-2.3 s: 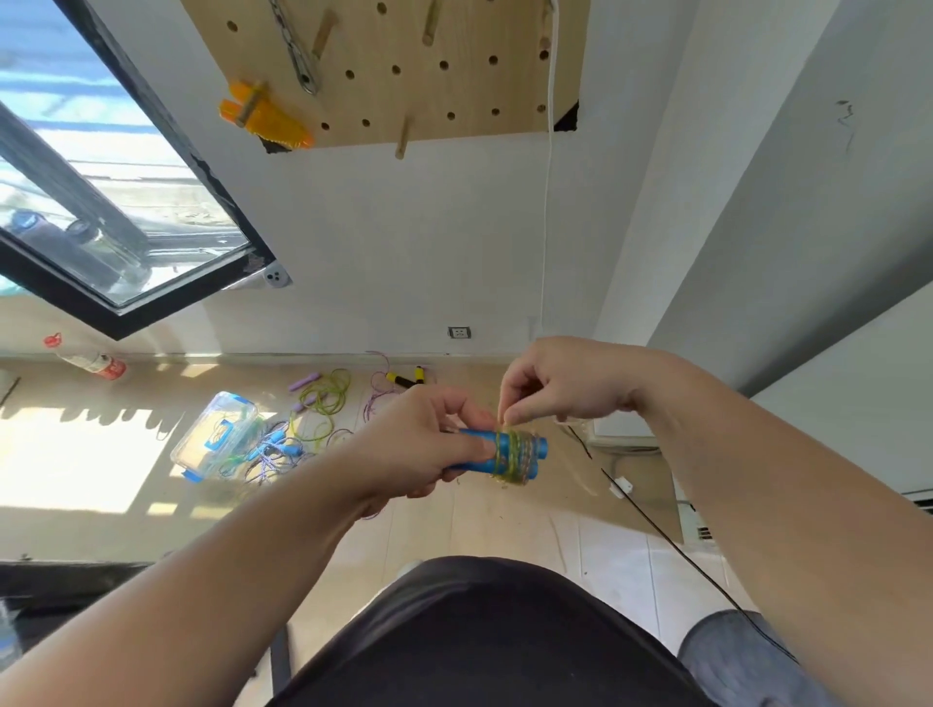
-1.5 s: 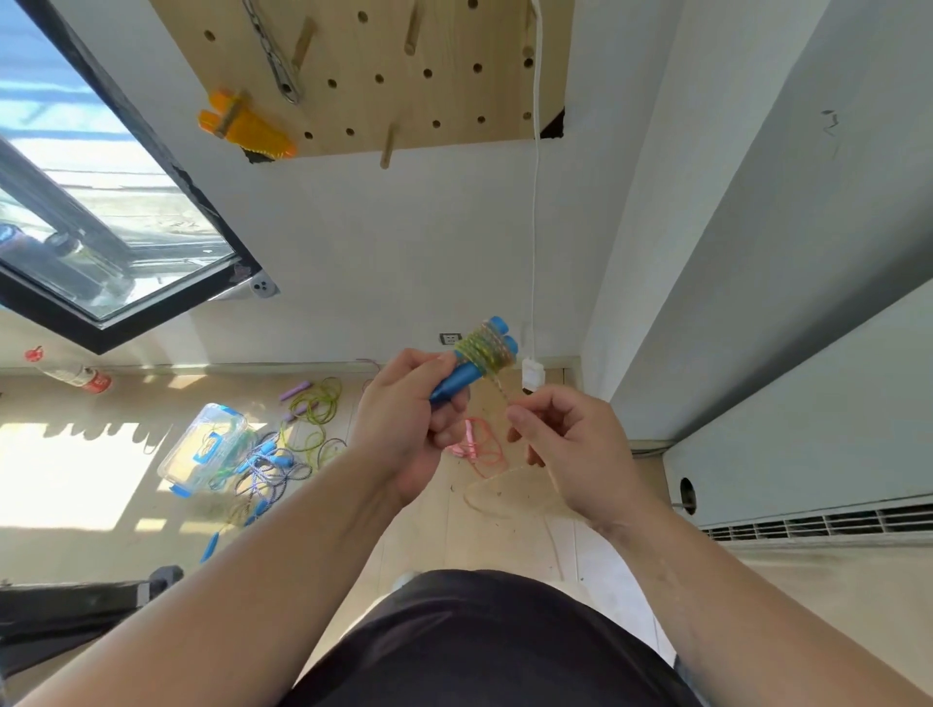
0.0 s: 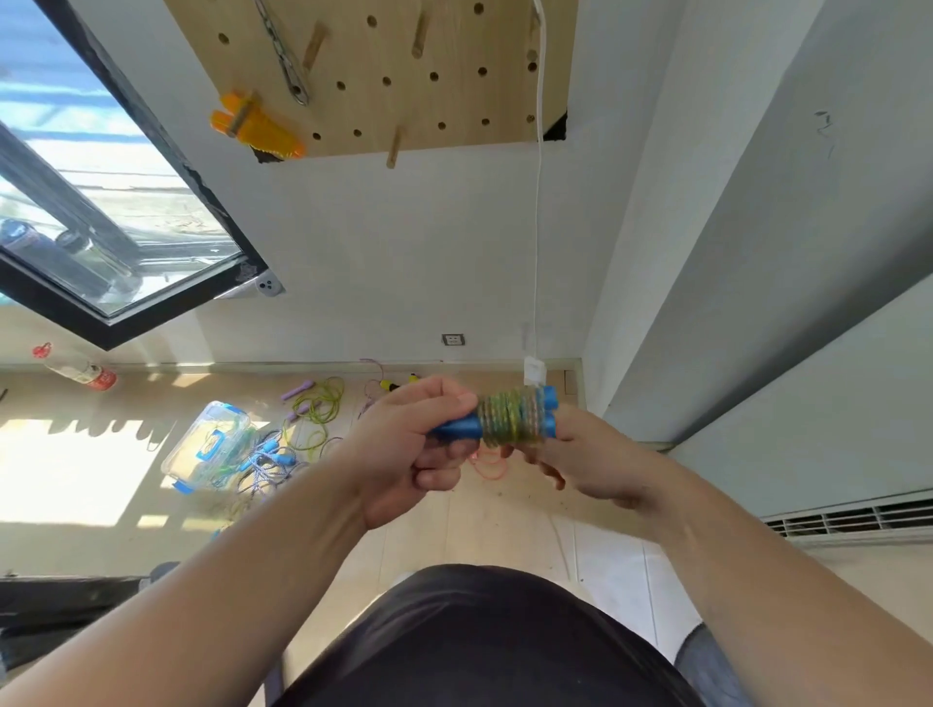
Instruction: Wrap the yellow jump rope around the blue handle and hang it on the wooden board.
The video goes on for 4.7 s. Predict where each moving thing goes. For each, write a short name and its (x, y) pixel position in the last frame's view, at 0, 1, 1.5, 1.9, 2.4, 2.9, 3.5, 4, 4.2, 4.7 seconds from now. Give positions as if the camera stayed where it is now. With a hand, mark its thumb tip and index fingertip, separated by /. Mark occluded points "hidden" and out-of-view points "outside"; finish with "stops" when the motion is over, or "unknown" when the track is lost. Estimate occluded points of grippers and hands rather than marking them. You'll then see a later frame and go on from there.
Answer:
yellow beaded jump rope with blue handles: (506, 417) (486, 355) (522, 490) (470, 455) (485, 428) (475, 401) (470, 414) (469, 397) (475, 386) (473, 408)
left hand: (473, 406)/(461, 418) (453, 371)/(462, 369) (490, 462)/(496, 467) (461, 428)/(451, 433) (466, 406)/(461, 411) (477, 383)/(492, 383) (469, 385)/(473, 417) (519, 407)/(498, 415) (510, 390)/(505, 402) (506, 431)/(495, 437)
right hand: (513, 436)/(510, 459) (499, 420)/(493, 418) (513, 447)/(516, 456) (466, 415)/(465, 437) (470, 453)/(474, 424) (459, 404)/(467, 406) (480, 424)/(498, 434) (504, 392)/(491, 390) (519, 379)/(504, 354) (533, 409)/(529, 405)

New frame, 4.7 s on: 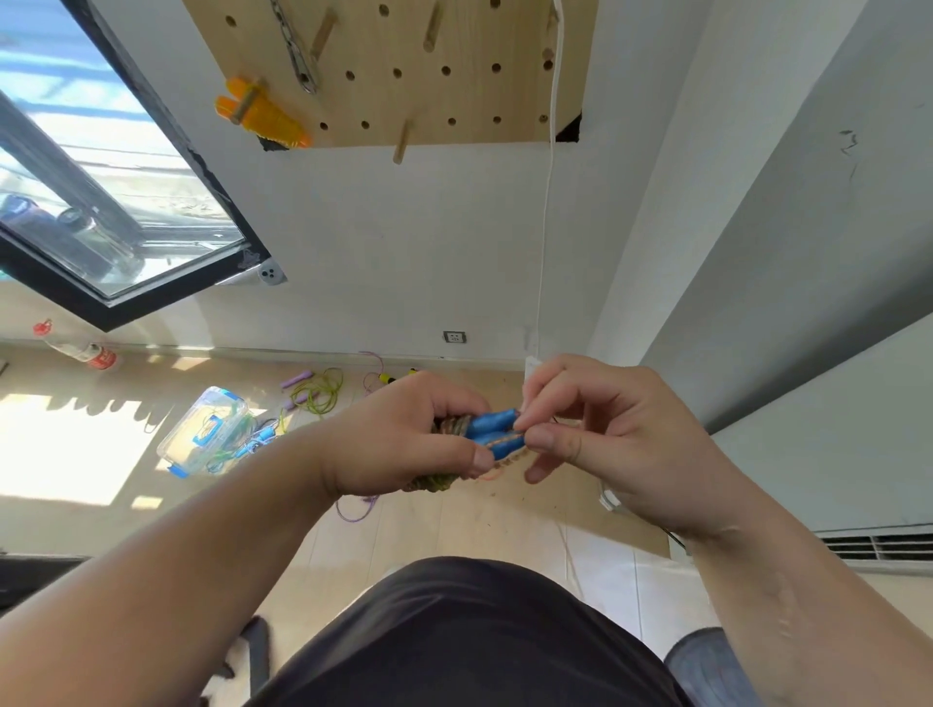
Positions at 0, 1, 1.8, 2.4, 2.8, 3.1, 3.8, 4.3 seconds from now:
yellow beaded jump rope with blue handles: (464, 431) (479, 433) (493, 429) (479, 426) (435, 368) (381, 352) (181, 250) (172, 118)
left hand: (497, 459)/(486, 462) (499, 458)/(495, 450) (499, 386)/(477, 431) (473, 373)/(467, 408) (463, 302)/(470, 345) (416, 330)/(418, 326) (210, 235)/(197, 233) (194, 107)/(187, 105)
right hand: (527, 436)/(523, 432) (509, 412)/(527, 414) (488, 418)/(496, 416) (475, 407)/(467, 419) (457, 354)/(456, 342) (413, 336)/(404, 324) (217, 227)/(199, 229) (195, 97)/(196, 109)

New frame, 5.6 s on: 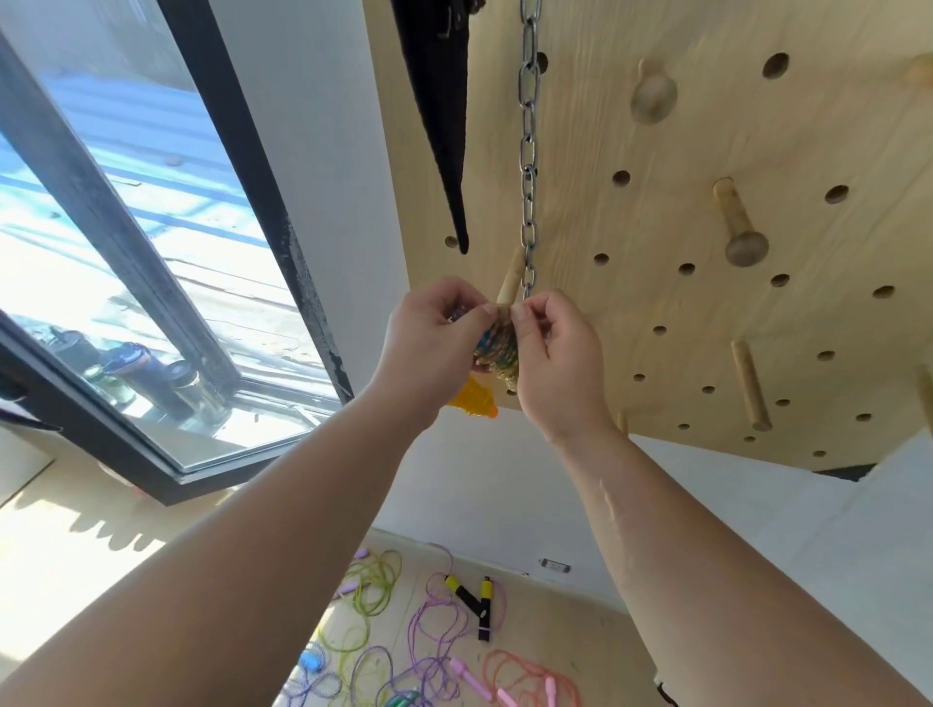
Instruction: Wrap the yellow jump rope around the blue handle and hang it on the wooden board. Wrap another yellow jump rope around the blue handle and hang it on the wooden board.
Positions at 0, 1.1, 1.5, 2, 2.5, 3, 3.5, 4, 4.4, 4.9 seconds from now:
yellow beaded jump rope with blue handles: (496, 346) (502, 340) (509, 325) (521, 295) stops
left hand: (486, 304)/(492, 316) (488, 291)/(493, 304) (486, 290)/(495, 291) (492, 270)/(479, 265) (239, 561)/(234, 558) outside outside outside outside outside
right hand: (520, 303)/(512, 323) (514, 309)/(519, 313) (524, 285)/(526, 295) (543, 278)/(551, 276) (384, 506)/(389, 504) (217, 647)/(220, 640) (215, 675)/(223, 672) outside outside outside

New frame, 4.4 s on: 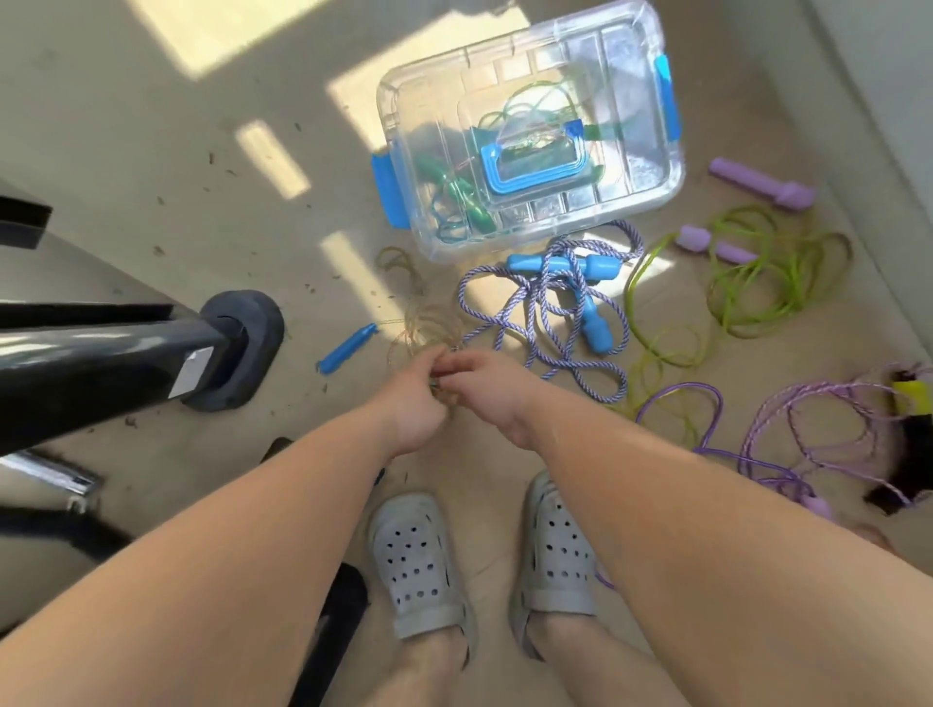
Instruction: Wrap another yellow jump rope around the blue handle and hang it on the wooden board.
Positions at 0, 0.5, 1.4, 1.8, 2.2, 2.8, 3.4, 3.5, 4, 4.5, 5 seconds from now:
thin yellow jump rope with blue handles: (415, 343) (456, 469) hidden hidden hidden hidden hidden hidden hidden hidden hidden
left hand: (444, 413)/(446, 348) outside unknown

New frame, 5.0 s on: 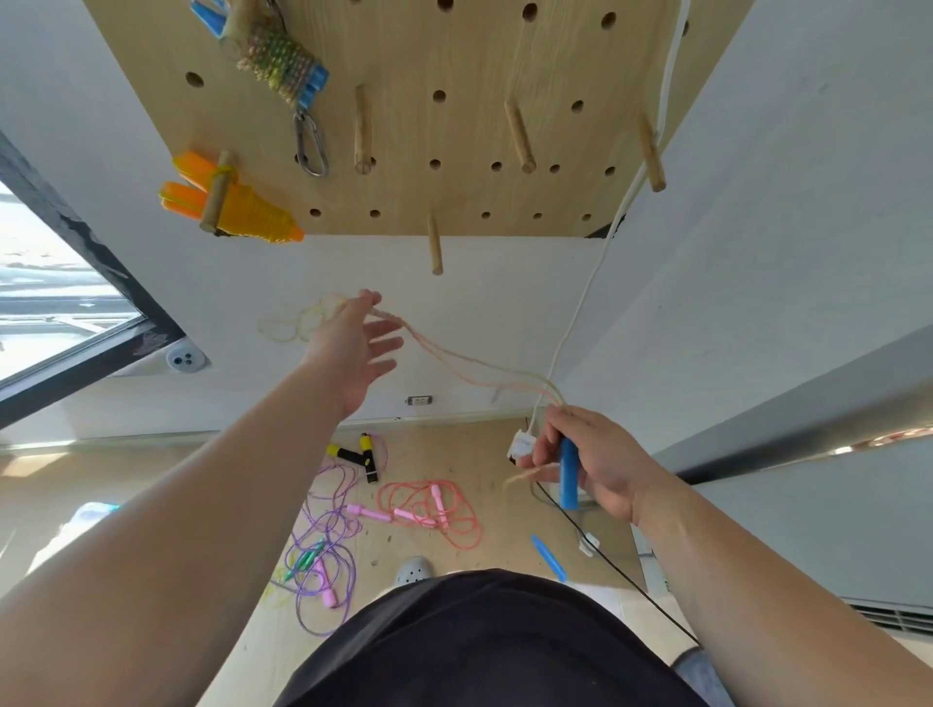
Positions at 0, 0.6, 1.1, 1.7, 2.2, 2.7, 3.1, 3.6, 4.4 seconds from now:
thin yellow jump rope with blue handles: (496, 382) (497, 404) (488, 403) (458, 378) (475, 384) (446, 377) (419, 336) (395, 333) (398, 354)
left hand: (368, 289)/(386, 303) (427, 501)/(411, 526) (336, 470)/(326, 500) (401, 330)/(391, 372) (478, 373)/(476, 328) (436, 399)/(455, 370) (433, 363)/(407, 369) (429, 309)/(400, 311) (407, 310)/(404, 322)
right hand: (550, 410)/(553, 443) (631, 315)/(622, 333) (663, 353)/(649, 360) (682, 235)/(633, 270) (489, 309)/(473, 341) (468, 333)/(462, 376) (469, 330)/(470, 372) (432, 368)/(448, 408) (441, 363)/(417, 358)

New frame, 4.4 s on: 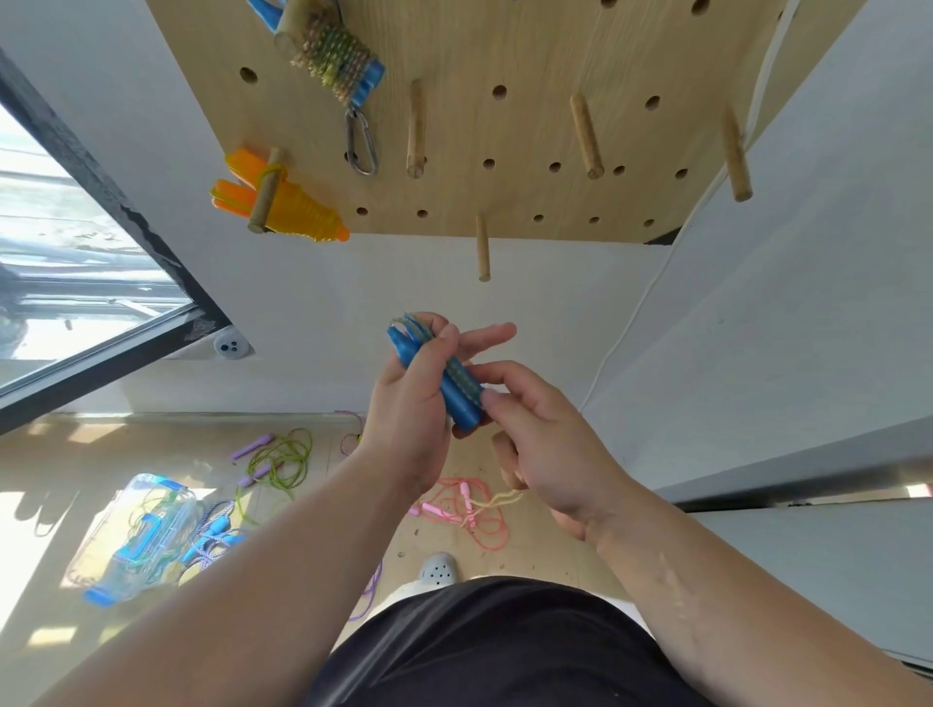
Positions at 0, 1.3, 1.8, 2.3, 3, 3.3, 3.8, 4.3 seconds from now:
thin yellow jump rope with blue handles: (442, 376) (728, 497) (742, 486) (792, 578) (683, 477) (713, 461) (737, 563) (687, 475)
left hand: (454, 329)/(450, 343) (783, 526)/(726, 500) (795, 508)/(714, 500) (850, 625)/(795, 592) (691, 484)/(648, 492) (730, 465)/(692, 489) (767, 592)/(720, 565) (698, 484)/(655, 488)
right hand: (487, 387)/(462, 380) (759, 466)/(718, 453) (778, 506)/(768, 526) (750, 537)/(791, 561) (740, 493)/(717, 501) (752, 495)/(747, 525) (734, 511)/(740, 523) (730, 494)/(688, 472)

